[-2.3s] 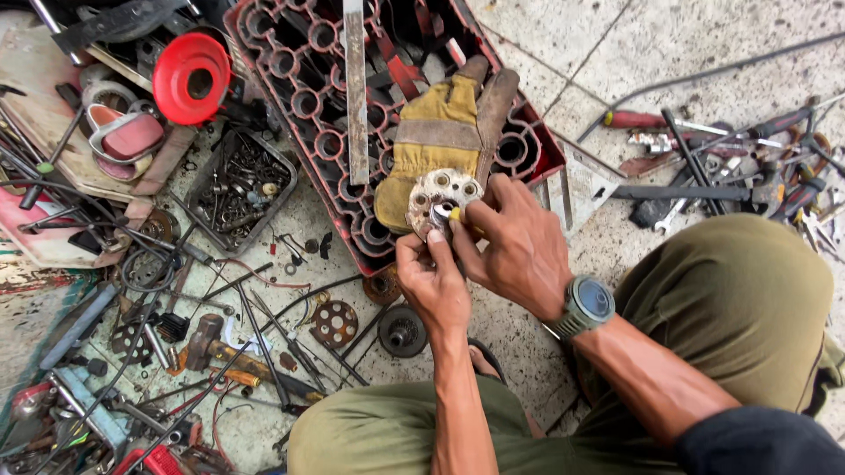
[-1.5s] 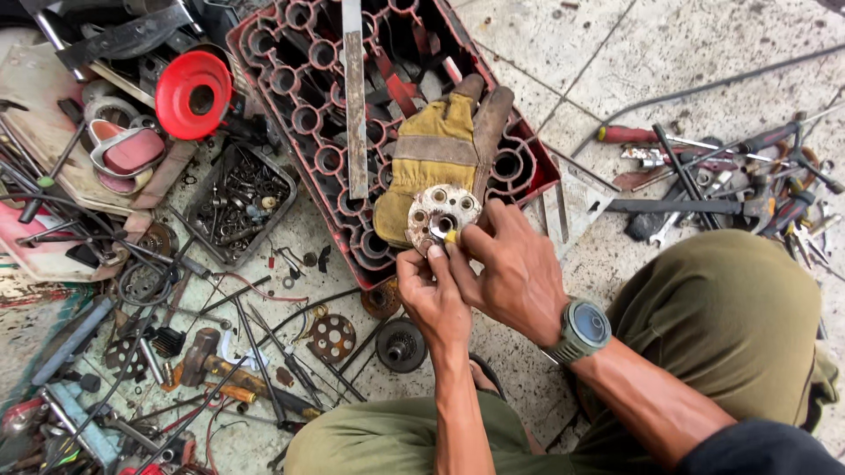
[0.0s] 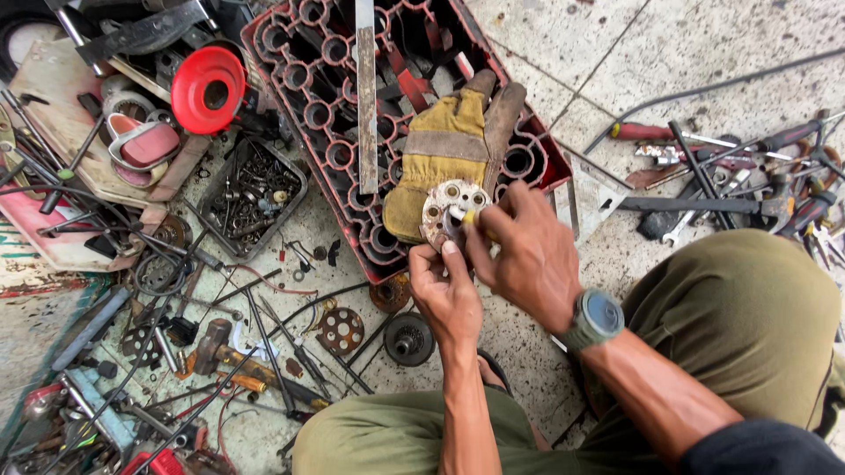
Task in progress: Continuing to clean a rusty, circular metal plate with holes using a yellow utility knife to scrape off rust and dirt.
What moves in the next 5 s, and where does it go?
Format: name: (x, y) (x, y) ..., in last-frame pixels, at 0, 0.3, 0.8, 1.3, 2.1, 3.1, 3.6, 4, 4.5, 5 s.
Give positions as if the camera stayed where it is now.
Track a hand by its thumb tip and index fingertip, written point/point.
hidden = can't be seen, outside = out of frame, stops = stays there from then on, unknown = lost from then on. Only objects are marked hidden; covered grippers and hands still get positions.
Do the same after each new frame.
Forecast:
yellow utility knife: (478, 223) (503, 210) (547, 194) (487, 235) (485, 233) (485, 223) (482, 227) stops
left hand: (448, 246)/(454, 255) (449, 245)/(454, 256) (450, 260)/(448, 256) (459, 242)/(454, 245) (453, 238)/(444, 234) (457, 239)/(450, 240) (457, 240)/(449, 239) (459, 240)/(454, 241) (456, 240)/(450, 239) (452, 241)/(446, 238)
right hand: (476, 227)/(492, 242) (485, 206)/(506, 216) (535, 189)/(548, 199) (477, 234)/(493, 240) (474, 231)/(496, 245) (478, 223)/(497, 239) (474, 228)/(496, 243) (476, 231)/(497, 245) (470, 226)/(491, 237) (467, 233)/(490, 245)

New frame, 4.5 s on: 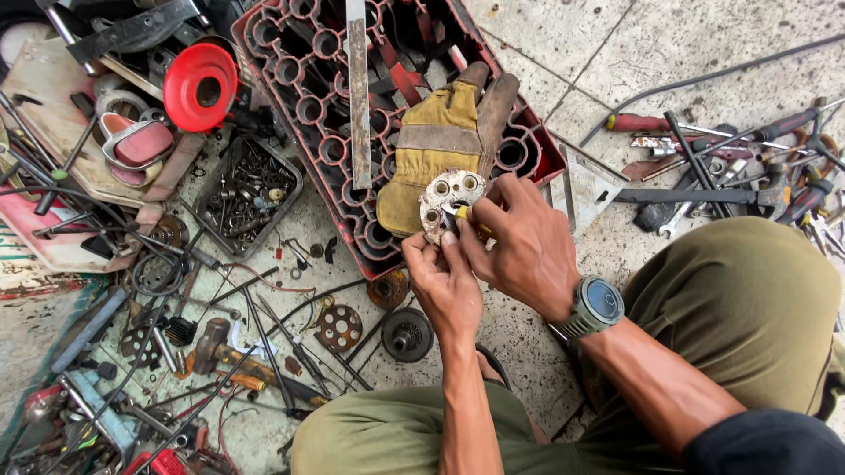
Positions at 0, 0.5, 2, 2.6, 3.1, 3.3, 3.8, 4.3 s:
left hand: (449, 234)/(443, 234) (445, 235)/(439, 233) (449, 236)/(446, 233) (449, 233)/(445, 231) (451, 235)/(448, 236) (453, 233)/(448, 232) (459, 235)/(455, 237) (460, 238)/(460, 244)

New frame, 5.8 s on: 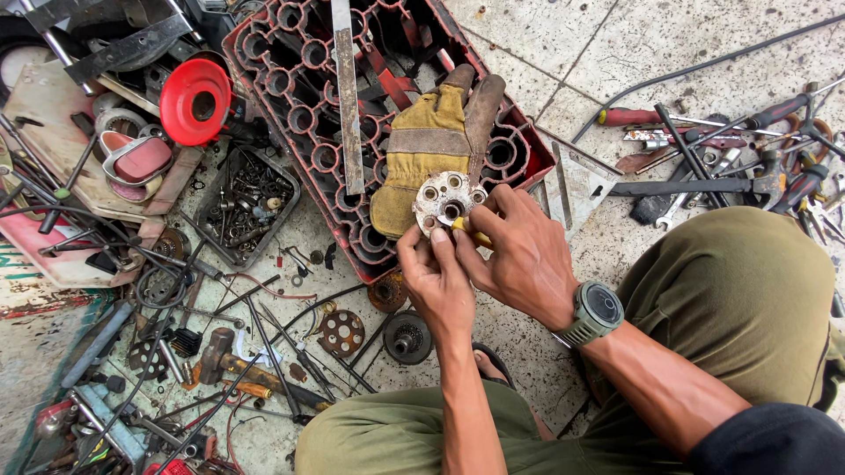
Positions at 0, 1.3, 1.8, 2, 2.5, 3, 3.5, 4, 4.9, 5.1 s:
left hand: (437, 233)/(432, 221) (439, 238)/(445, 254) (435, 237)/(443, 249) (432, 237)/(442, 249) (430, 236)/(440, 246) stops
right hand: (458, 228)/(481, 240) (464, 238)/(486, 252) (462, 240)/(484, 251) (463, 243)/(483, 253) (464, 242)/(486, 254) (465, 246)/(489, 257) (467, 246)/(488, 259) (465, 242)/(489, 255) (464, 244)/(488, 257) (462, 237)/(488, 249)

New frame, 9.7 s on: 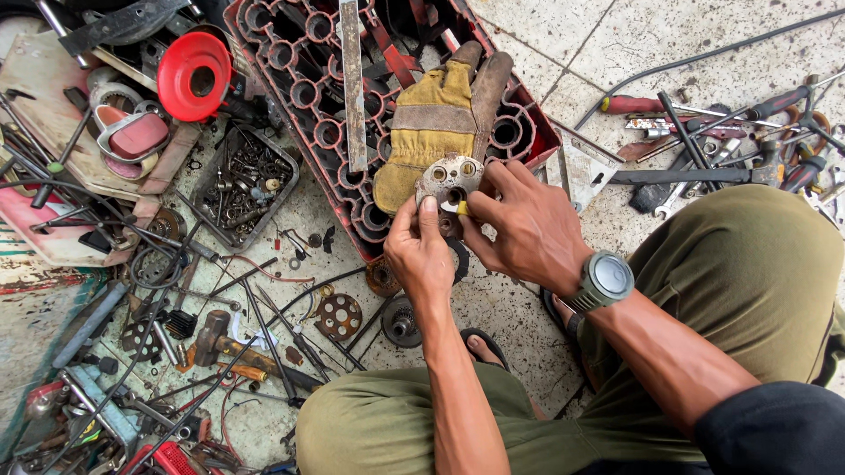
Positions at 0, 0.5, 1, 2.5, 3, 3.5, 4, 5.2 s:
yellow utility knife: (473, 212) (473, 210) (474, 213) (473, 214) (475, 211) (478, 212) (477, 209) (503, 187)
left hand: (426, 202)/(426, 197) (432, 210)/(421, 186) (431, 208)/(418, 186) (428, 208)/(419, 187) (428, 207)/(419, 186) (428, 208)/(419, 189) (438, 221)/(411, 180) (428, 204)/(417, 196)
right hand: (462, 214)/(488, 224) (466, 209)/(488, 222) (463, 217)/(489, 227) (461, 218)/(487, 226) (464, 217)/(486, 225) (465, 218)/(489, 225) (468, 214)/(490, 222) (486, 194)/(495, 180)

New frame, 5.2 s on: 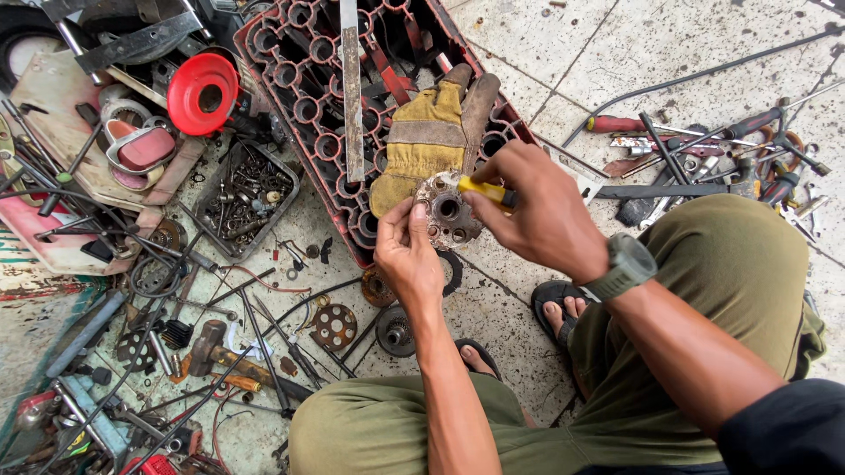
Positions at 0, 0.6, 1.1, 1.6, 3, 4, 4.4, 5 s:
yellow utility knife: (487, 191) (461, 210) (458, 204) (458, 204) (460, 206) stops
left hand: (419, 209)/(410, 202) (414, 206)/(409, 193) (415, 204)/(410, 191) (416, 204)/(409, 191) (434, 221)/(423, 204) stops
right hand: (472, 197)/(480, 184) (460, 219)/(467, 218) (455, 209)/(469, 218) (456, 209)/(470, 218) (449, 205)/(458, 211) (445, 209)/(453, 212) (444, 214)/(452, 220) (446, 210)/(458, 215)

